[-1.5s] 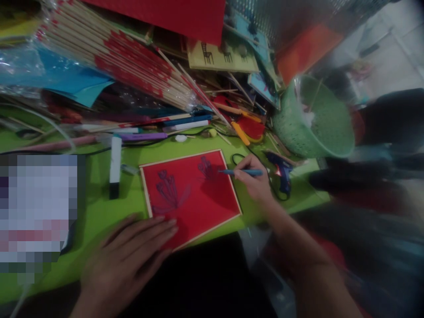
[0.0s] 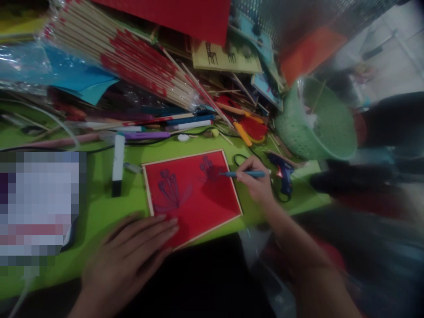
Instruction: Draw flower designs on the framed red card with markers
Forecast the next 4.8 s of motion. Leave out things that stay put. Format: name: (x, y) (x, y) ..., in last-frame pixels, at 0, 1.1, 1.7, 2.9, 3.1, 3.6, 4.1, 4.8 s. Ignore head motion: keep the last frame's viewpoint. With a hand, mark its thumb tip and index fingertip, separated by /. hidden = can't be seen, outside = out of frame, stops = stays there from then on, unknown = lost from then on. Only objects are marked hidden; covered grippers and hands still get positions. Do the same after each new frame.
blue marker: (243, 174) (242, 174) (243, 169) (220, 167) (220, 168) (218, 169) (219, 169) (223, 169)
left hand: (165, 243)/(180, 226) (165, 244)/(179, 227) (166, 243)/(180, 225) (154, 234)/(164, 224) stops
right hand: (235, 172)/(240, 174) (234, 172)/(238, 174) (235, 167)/(240, 169) (210, 167)/(217, 165) (211, 169)/(218, 166) (210, 169)/(216, 167) (210, 170)/(217, 168) (214, 170)/(219, 169)

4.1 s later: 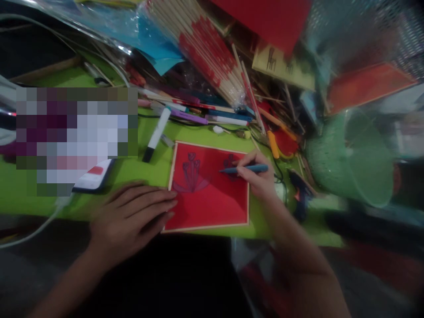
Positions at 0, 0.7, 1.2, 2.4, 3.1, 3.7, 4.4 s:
blue marker: (244, 170) (248, 171) (248, 172) (252, 173) (247, 170) stops
right hand: (237, 167)/(242, 168) (240, 169)/(243, 170) (240, 169)/(244, 170) (245, 170)/(248, 172) (239, 168)/(242, 169) stops

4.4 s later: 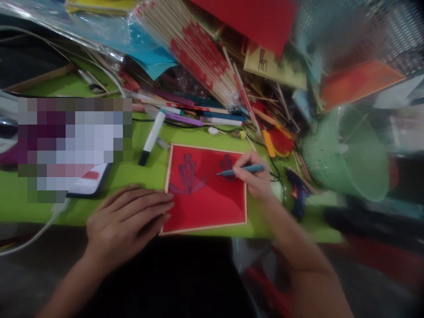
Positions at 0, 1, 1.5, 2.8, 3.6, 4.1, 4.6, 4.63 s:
right hand: (232, 168)/(237, 170) (233, 167)/(238, 170) (235, 169)/(239, 171) (241, 170)/(246, 172) (234, 167)/(238, 170) stops

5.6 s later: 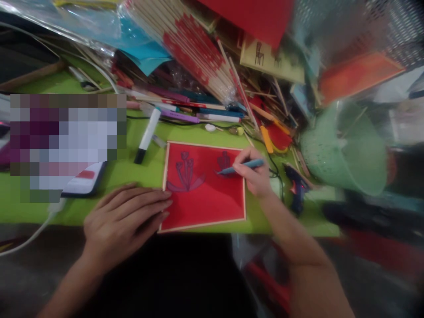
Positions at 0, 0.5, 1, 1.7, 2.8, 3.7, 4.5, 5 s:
right hand: (233, 164)/(238, 167) (231, 163)/(236, 166) (234, 165)/(239, 168) (235, 165)/(240, 168) (236, 165)/(241, 168) (235, 164)/(239, 168) (231, 162)/(236, 165) (241, 159)/(244, 163)

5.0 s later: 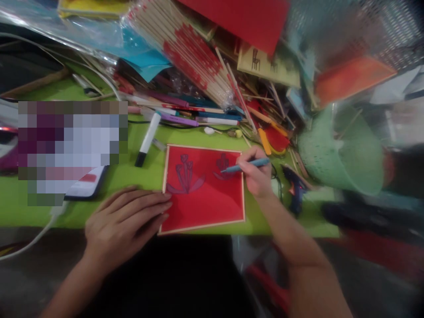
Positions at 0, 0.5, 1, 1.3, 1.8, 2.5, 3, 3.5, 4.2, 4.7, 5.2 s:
blue marker: (245, 166) (252, 162) (254, 159) (255, 159) (266, 152) (288, 156) (286, 169) (292, 169) (295, 173) (286, 174) (286, 173)
white marker with black cap: (148, 140) (148, 140) (148, 140) (148, 140) (148, 140) (148, 140) (148, 140) (148, 140) (130, 137) (120, 191) hidden
left hand: (162, 210)/(171, 204) (162, 209)/(172, 204) (163, 208)/(171, 203) (162, 208)/(171, 204) (165, 209)/(171, 205) (169, 211)/(172, 187) (174, 209)/(177, 187) (171, 171)/(165, 154) (175, 143)/(170, 126) (199, 155)/(194, 137) unknown
right hand: (239, 161)/(242, 165) (246, 156)/(249, 160) (247, 154)/(251, 160) (248, 152)/(253, 157) (261, 148)/(261, 148) (283, 148)/(276, 148) (280, 164)/(275, 159) (292, 163)/(284, 158) (293, 166)/(285, 160) (292, 169)/(284, 167) (293, 168)/(284, 167)

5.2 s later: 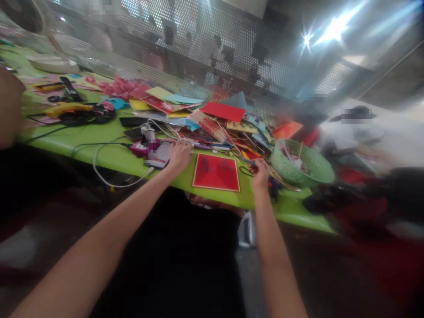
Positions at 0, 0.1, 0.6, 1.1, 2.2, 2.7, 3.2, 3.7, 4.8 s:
blue marker: (256, 164) (256, 165) (256, 164) (255, 165) (235, 165) (233, 169) (237, 172) (244, 169) (248, 160)
clear marker cap: hidden hidden hidden hidden (216, 163) (220, 166) (223, 170) (229, 165) hidden
right hand: (256, 160)/(255, 163) (257, 160)/(255, 163) (257, 160)/(255, 163) (257, 160)/(256, 163) (241, 162)/(241, 165) (239, 165)/(237, 168) (242, 166)/(240, 172) (247, 165)/(246, 169) (245, 159)/(245, 159)

